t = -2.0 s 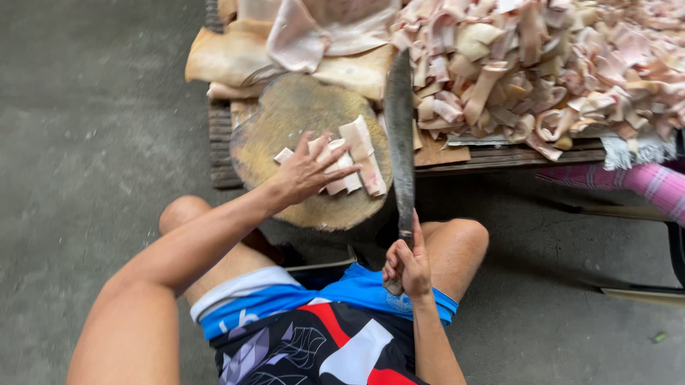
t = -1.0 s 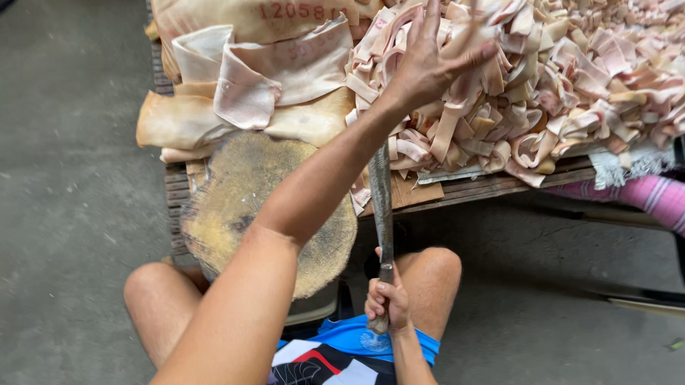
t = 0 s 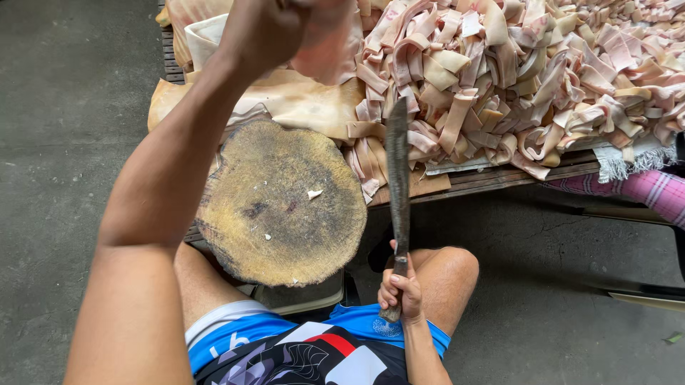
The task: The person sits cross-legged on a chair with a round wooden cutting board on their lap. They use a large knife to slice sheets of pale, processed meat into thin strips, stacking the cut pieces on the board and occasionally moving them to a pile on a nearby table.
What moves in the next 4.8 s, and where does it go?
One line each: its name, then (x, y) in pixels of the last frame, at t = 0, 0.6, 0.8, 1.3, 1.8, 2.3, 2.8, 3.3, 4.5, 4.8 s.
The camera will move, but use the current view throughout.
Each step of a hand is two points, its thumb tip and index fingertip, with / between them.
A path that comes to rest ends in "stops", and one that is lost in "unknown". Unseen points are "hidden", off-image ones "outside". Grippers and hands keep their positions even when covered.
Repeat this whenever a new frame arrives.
large machete knife: (399, 198) (389, 204) (375, 203) (404, 197) (482, 208) (341, 188) (560, 197) (347, 200) (353, 185) (335, 177)
white-pink sheet of pork skin: (326, 37) (297, 184) (299, 179) (298, 170) (297, 195) (296, 212) (297, 218) (295, 226) (265, 241) (267, 236)
left hand: outside/(300, 24) (228, 274)/(240, 267) (217, 259)/(218, 251) (250, 203)/(255, 188) unknown
right hand: (393, 276)/(394, 241) (401, 287)/(395, 259) (391, 277)/(384, 253) (406, 270)/(399, 243) (458, 277)/(452, 246) (378, 277)/(383, 246) (447, 311)/(468, 284) (386, 276)/(384, 249) (385, 270)/(385, 239) (368, 299)/(370, 278)

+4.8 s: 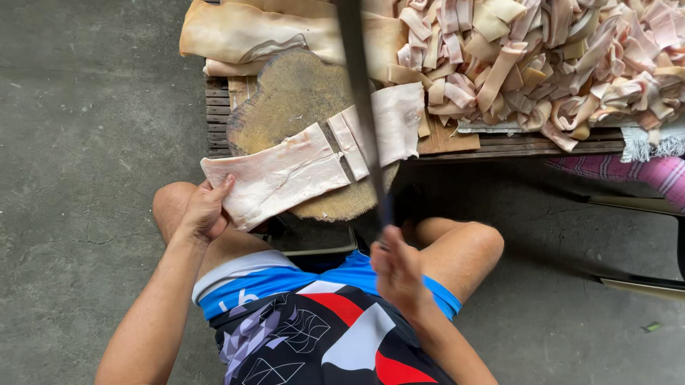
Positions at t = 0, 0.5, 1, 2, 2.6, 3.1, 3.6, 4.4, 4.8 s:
large machete knife: (365, 118) (372, 120) (339, 142) (316, 140) (401, 126) (325, 139) (295, 151) (322, 199) (422, 170)
white-pink sheet of pork skin: (280, 178) (284, 177) (279, 175) (291, 170) (306, 168) (296, 162) (392, 127) stops
left hand: (232, 178)/(239, 170) (249, 169)/(256, 163) (255, 165)/(262, 160) (255, 163)/(256, 156) (277, 158)/(278, 151) (269, 152)/(271, 145) (258, 174)/(256, 164) (278, 159)/(272, 167) (303, 198)/(366, 144)
right hand: (377, 247)/(387, 221) (392, 242)/(401, 208) (373, 229)/(377, 199) (352, 248)/(356, 225) (399, 260)/(413, 230) (357, 238)/(357, 206) (331, 235)/(330, 206) (371, 286)/(371, 251) (439, 244)/(402, 218)

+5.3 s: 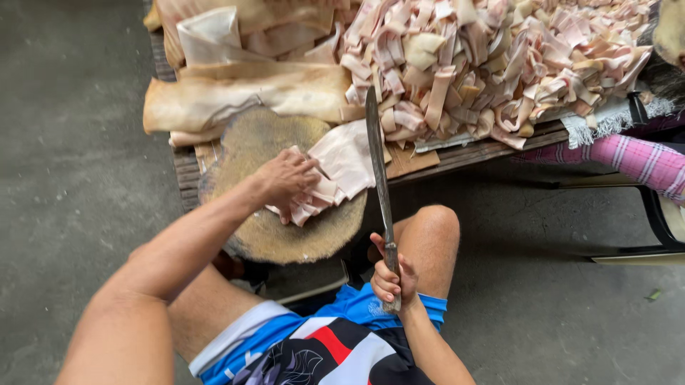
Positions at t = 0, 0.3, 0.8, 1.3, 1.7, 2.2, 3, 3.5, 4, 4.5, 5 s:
large machete knife: (381, 182) (381, 178) (357, 206) (335, 222) (326, 224) (352, 225) (345, 187) (326, 162) (325, 181) (307, 177) (343, 177)
white-pink sheet of pork skin: (348, 155) (348, 155) (348, 155) (348, 155) (352, 172) (335, 157) (306, 220) (294, 223) (285, 219) (289, 218) (264, 214)
bunch of pale skin strips: (312, 198) (304, 201) (311, 213) (422, 56) hidden hidden hidden hidden hidden hidden hidden
left hand: (282, 224)/(320, 173) (280, 231)/(314, 177) (294, 226)/(296, 215) (434, 85)/(407, 101) (352, 148)/(345, 144) (316, 174)/(292, 152) (270, 213)/(274, 204) (259, 220)/(263, 214) (257, 220)/(262, 214) (262, 211)/(265, 203) (256, 224)/(253, 217)
right hand: (403, 255)/(373, 235) (396, 244)/(371, 224) (376, 274)/(363, 259) (359, 279)/(347, 267) (349, 276)/(337, 266) (362, 273)/(353, 261) (370, 269)/(376, 237) (374, 278)/(376, 244) (364, 256)/(363, 231) (357, 275)/(357, 250) (367, 246)/(368, 219)

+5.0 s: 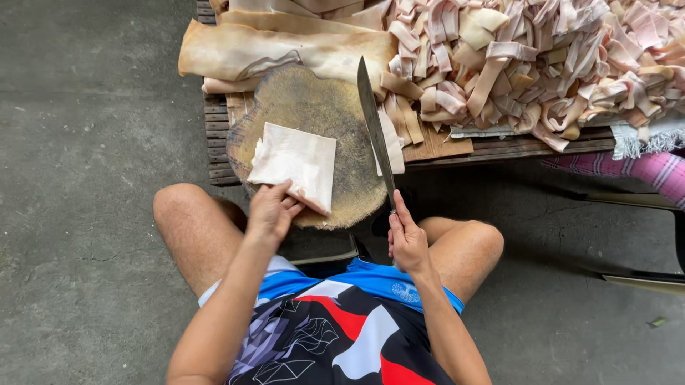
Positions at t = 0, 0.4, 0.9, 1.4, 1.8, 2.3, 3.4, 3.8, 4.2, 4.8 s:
large machete knife: (378, 144) (372, 155) (334, 153) (356, 128) (359, 145) (334, 176) (396, 126) (322, 173) (313, 170) (324, 173)
white-pink sheet of pork skin: (295, 166) (318, 157) (318, 172) (317, 178) (310, 172) (308, 181) (308, 170) (304, 171) (303, 174) (317, 159)
left hand: (282, 179)/(279, 173) (305, 143)/(279, 132) (294, 166)/(291, 161) (284, 178)/(284, 166) (286, 176)/(286, 162) (288, 178)/(288, 166) (290, 180)/(294, 183) (295, 171)/(299, 177) (305, 175)/(303, 185) (309, 169)/(301, 169)
right hand: (391, 218)/(395, 191) (385, 225)/(390, 199) (361, 240)/(363, 211) (381, 256)/(393, 231) (383, 242)/(385, 210) (364, 252)/(364, 224) (396, 279)/(415, 250) (345, 250)/(349, 219) (341, 246)/(342, 217) (347, 235)/(350, 206)

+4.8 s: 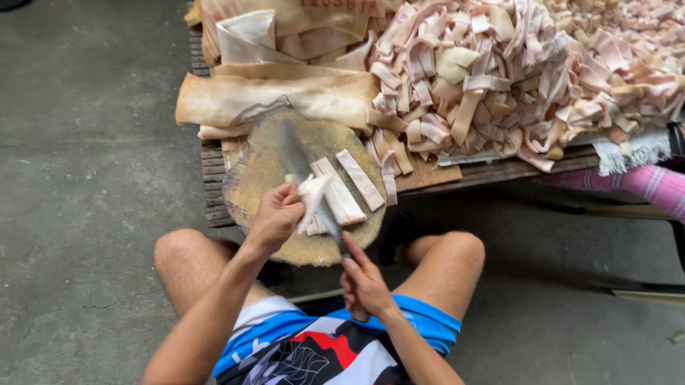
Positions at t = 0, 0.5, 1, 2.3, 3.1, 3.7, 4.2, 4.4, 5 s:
large machete knife: (321, 205) (421, 179) (434, 184) (367, 214) (418, 199) (437, 203) (439, 195) (449, 192) (368, 171)
bunch of pale skin strips: (342, 192) (328, 194) (336, 193) hidden hidden hidden hidden hidden hidden
long tan sheet of pork skin: (276, 98) (276, 98) (276, 98) (275, 119) (400, 7) outside outside outside (319, 194)
left hand: (305, 205)/(298, 206) (269, 221)/(352, 215) (310, 211)/(310, 196) (210, 118)/(178, 124) outside outside outside (335, 3)/outside (248, 245)/(246, 244)
right hand: (348, 264)/(348, 235) (418, 252)/(427, 228) (430, 256)/(438, 232) (394, 286)/(395, 261) (419, 264)/(425, 242) (432, 267)/(438, 245) (436, 260)/(441, 238) (442, 261)/(447, 238) (394, 265)/(399, 236)

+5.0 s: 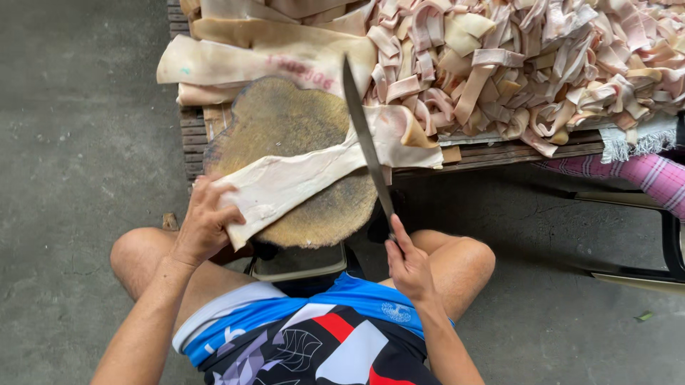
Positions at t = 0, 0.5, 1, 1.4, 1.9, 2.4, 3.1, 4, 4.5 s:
large machete knife: (368, 150) (484, 131) (364, 153) (337, 162) (392, 136) (389, 139) (368, 134) (377, 139) (349, 151)
long tan sheet of pork skin: (316, 171) (315, 176) (314, 178) (284, 182) (287, 185) (285, 193) (294, 189) (293, 190) (300, 192)
left hand: (239, 221)/(238, 219) (234, 199)/(222, 191) (223, 196)/(219, 181) (223, 197)/(218, 182) (237, 196)/(234, 183) (251, 197)/(248, 184) (264, 190)/(261, 179) (272, 187)/(268, 174) (284, 189)/(278, 174)
right hand: (390, 248)/(397, 218) (432, 261)/(458, 236) (391, 247)/(394, 215) (371, 248)/(369, 222) (387, 277)/(402, 257) (405, 270)/(418, 236) (393, 270)/(402, 238) (379, 284)/(403, 269) (376, 252)/(381, 219)

